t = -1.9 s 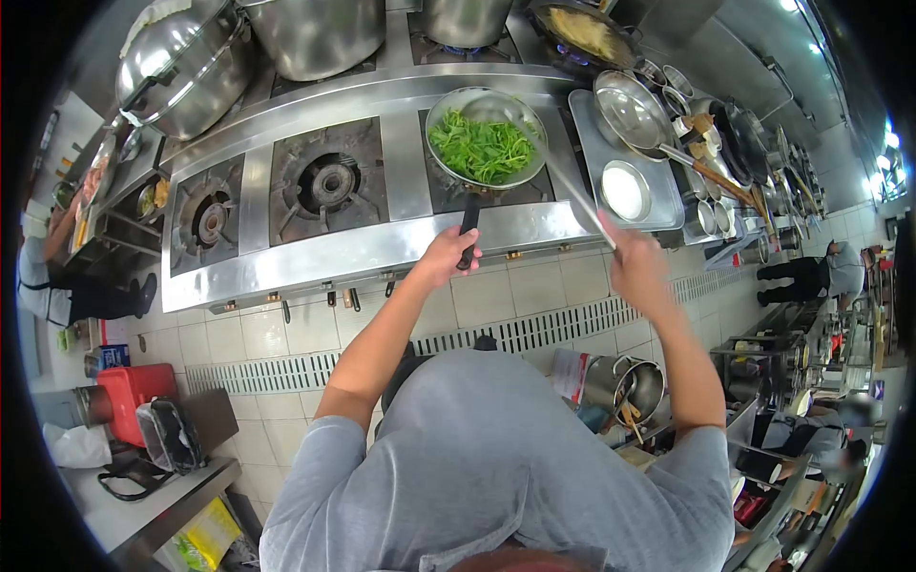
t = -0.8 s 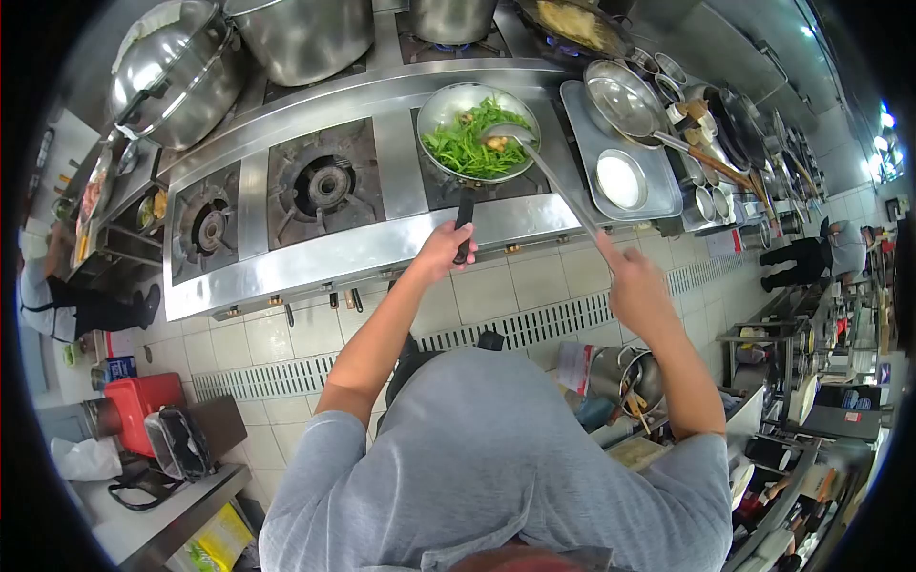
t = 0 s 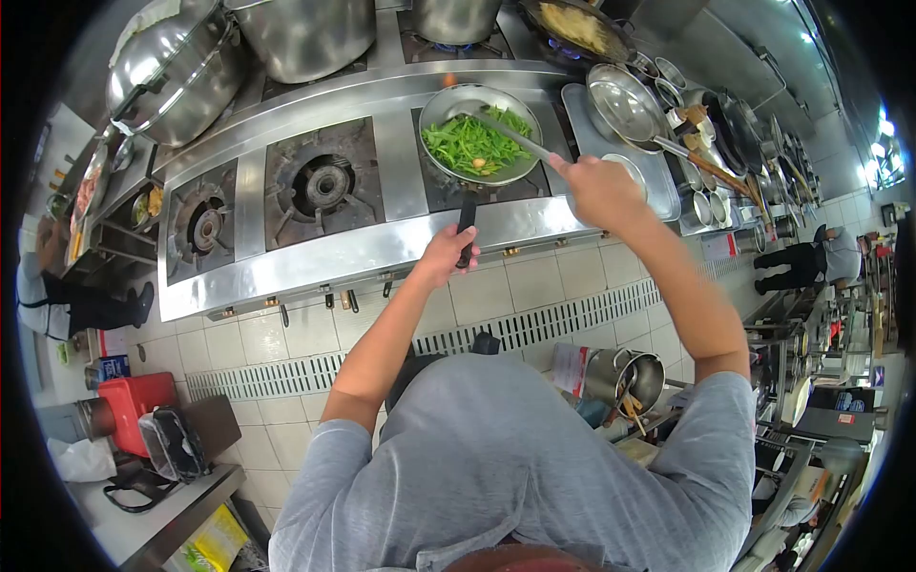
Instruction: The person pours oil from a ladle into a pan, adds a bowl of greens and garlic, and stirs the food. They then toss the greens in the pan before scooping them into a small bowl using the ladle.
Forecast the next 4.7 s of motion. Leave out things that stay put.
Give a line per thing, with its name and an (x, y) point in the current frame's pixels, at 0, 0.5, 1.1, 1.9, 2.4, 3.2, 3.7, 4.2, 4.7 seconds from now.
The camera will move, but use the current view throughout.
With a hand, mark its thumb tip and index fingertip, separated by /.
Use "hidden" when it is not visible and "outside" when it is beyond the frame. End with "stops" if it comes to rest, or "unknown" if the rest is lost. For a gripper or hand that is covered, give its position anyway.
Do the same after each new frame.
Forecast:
long steel ladle: (524, 143) (571, 196) (553, 191) (548, 208) (546, 196) (571, 170) (540, 193) (522, 160) (531, 197)
right hand: (586, 186)/(559, 159) (640, 273)/(618, 231) (607, 270)/(590, 222) (614, 294)/(589, 251) (604, 278)/(585, 235) (652, 243)/(621, 203) (592, 281)/(576, 237) (574, 231)/(561, 192) (540, 251)/(539, 219)

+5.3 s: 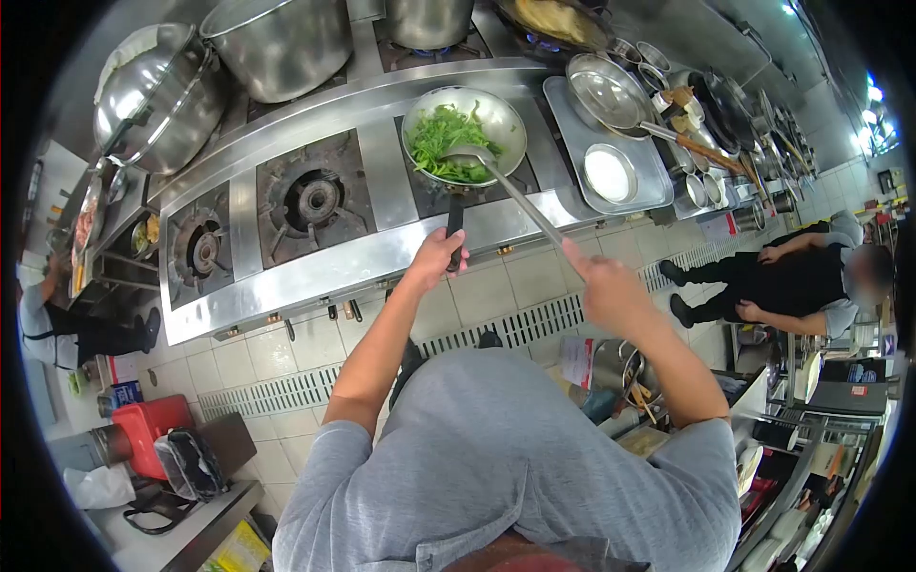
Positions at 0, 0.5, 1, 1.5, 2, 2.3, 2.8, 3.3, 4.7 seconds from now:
long steel ladle: (525, 204) (532, 140) (536, 194) (543, 201) (514, 214) (516, 211) (524, 201) (503, 174) (522, 190)
leafy greens with garlic: (451, 144) (452, 135) (466, 148) (452, 137) (463, 130) (468, 125) (464, 124) stops
right hand: (595, 291)/(569, 246) (571, 213)/(560, 170) (624, 274)/(591, 232) (594, 288)/(580, 239) (571, 297)/(560, 249) (577, 300)/(563, 257) (569, 273)/(560, 228) (587, 239)/(554, 203) (583, 263)/(563, 220)

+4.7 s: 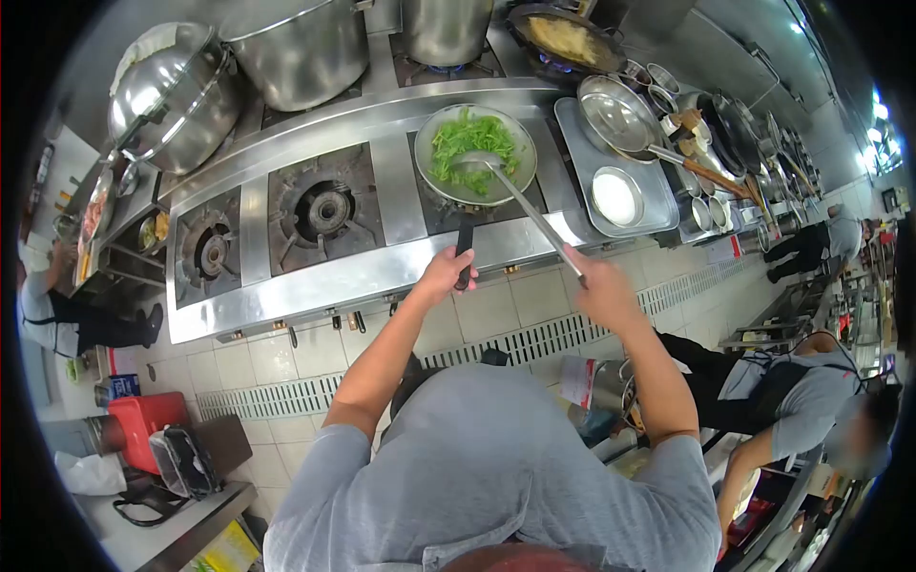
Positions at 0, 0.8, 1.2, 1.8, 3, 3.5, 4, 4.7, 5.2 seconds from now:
long steel ladle: (531, 213) (524, 213) (540, 201) (524, 207) (559, 219) (533, 211) (551, 205) (546, 176) (545, 207)
leafy greens with garlic: (472, 149) (462, 166) (464, 168) (462, 160) (488, 175) (475, 165) (468, 150) stops
right hand: (588, 287)/(569, 243) (553, 259)/(546, 239) (589, 283)/(579, 236) (584, 294)/(565, 248) (632, 303)/(607, 258) (584, 290)/(565, 247) (623, 273)/(597, 230) (630, 207)/(590, 184) (606, 284)/(588, 245)

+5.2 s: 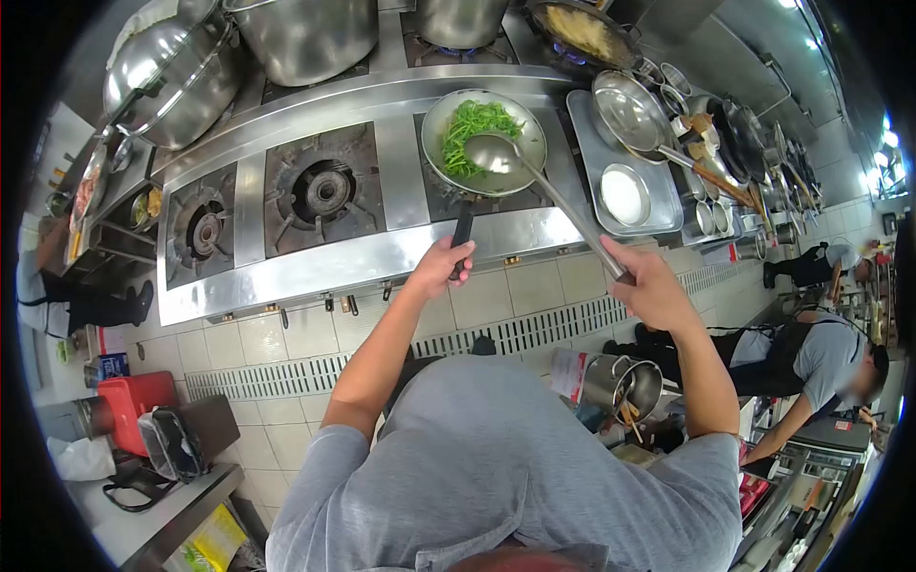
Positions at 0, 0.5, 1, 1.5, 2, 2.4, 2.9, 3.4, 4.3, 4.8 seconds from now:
long steel ladle: (561, 204) (549, 192) (593, 165) (613, 158) (660, 183) (688, 196) (644, 181) (551, 203) (585, 255) (572, 231)
leafy greens with garlic: (477, 134) (480, 140) (484, 141) (484, 141) (484, 141) (484, 141) (484, 141) (489, 157) (508, 123) (495, 134)
left hand: (474, 243)/(467, 248) (473, 242)/(468, 246) (461, 244)/(453, 238) (453, 224)/(447, 214) (520, 164)/(523, 163) (538, 147)/(544, 150) (455, 241)/(440, 239) (472, 239)/(473, 243) (477, 270)/(461, 282) (498, 233)/(481, 249)
right hand: (618, 289)/(602, 247) (588, 262)/(578, 219) (662, 211)/(637, 186) (699, 216)/(666, 177) (696, 276)/(694, 228) (718, 292)/(720, 249) (679, 269)/(677, 225) (617, 276)/(594, 234) (645, 354)/(640, 302) (619, 318)/(614, 270)

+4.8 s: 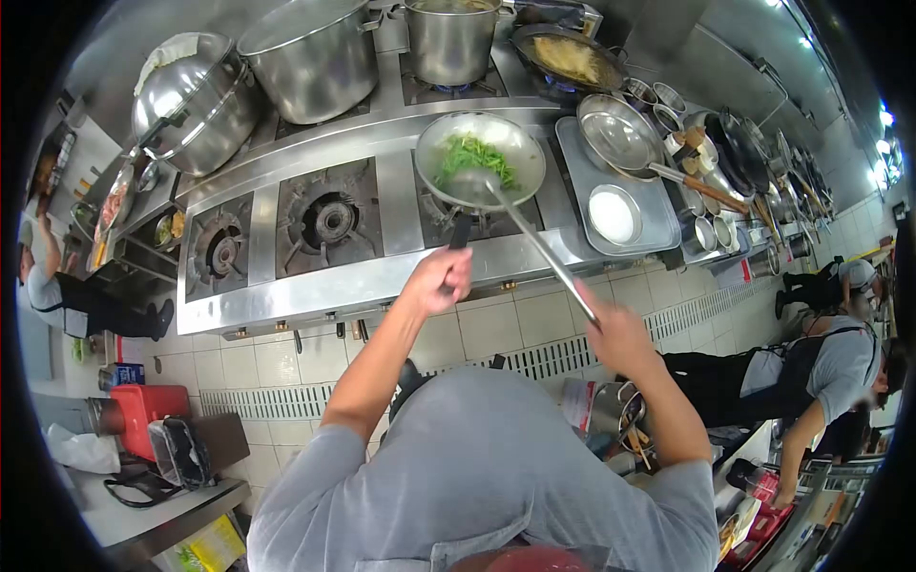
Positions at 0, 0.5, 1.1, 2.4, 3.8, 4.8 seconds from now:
silver frying pan with black handle: (479, 162) (470, 171) (485, 166) (477, 181) stops
long steel ladle: (538, 243) (551, 248) (556, 235) (535, 246) (571, 250) (570, 248)
leafy greens with garlic: (474, 162) (477, 149) (484, 160) (467, 197) (493, 189) (490, 147)
left hand: (470, 250)/(454, 265) (455, 264)/(441, 281) (478, 263)/(467, 279) (463, 271)/(449, 288) (481, 278)/(469, 295) (474, 279)/(459, 298)
right hand: (592, 327)/(581, 278) (609, 351)/(599, 299) (610, 321)/(598, 275) (602, 326)/(585, 279) (641, 327)/(622, 282) (637, 350)/(628, 301)

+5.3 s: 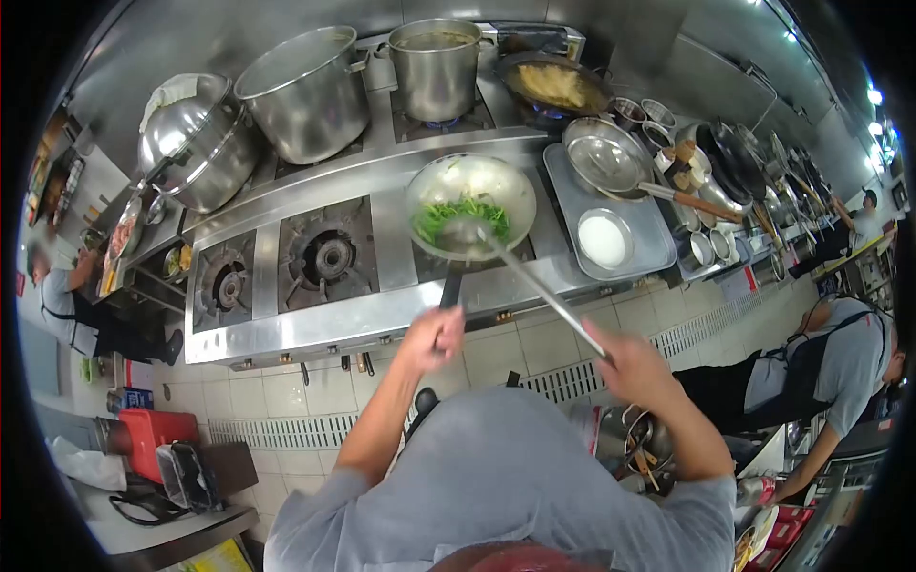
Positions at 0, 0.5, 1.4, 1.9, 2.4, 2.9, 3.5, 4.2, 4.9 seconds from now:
silver frying pan with black handle: (469, 207) (470, 208) (464, 209) (458, 201) stops
long steel ladle: (538, 286) (523, 271) (517, 242) (500, 268) (489, 242) (510, 246) (519, 207) (512, 242) (523, 246)
leafy greens with garlic: (461, 220) (468, 205) (453, 217) (444, 215) (435, 216) (441, 219) (449, 216) (460, 225) (459, 228)
left hand: (456, 306)/(442, 328) (465, 293)/(453, 308) (463, 297)/(455, 302) (471, 291)/(461, 294) (458, 283)/(451, 287) (456, 291)/(452, 296) stops
right hand: (606, 364)/(591, 322) (577, 361)/(564, 318) (549, 305)/(543, 269) (522, 313)/(520, 294) (547, 307)/(531, 263) (543, 292)/(541, 267) (550, 268)/(542, 228) (594, 278)/(557, 251) (609, 307)/(580, 271)

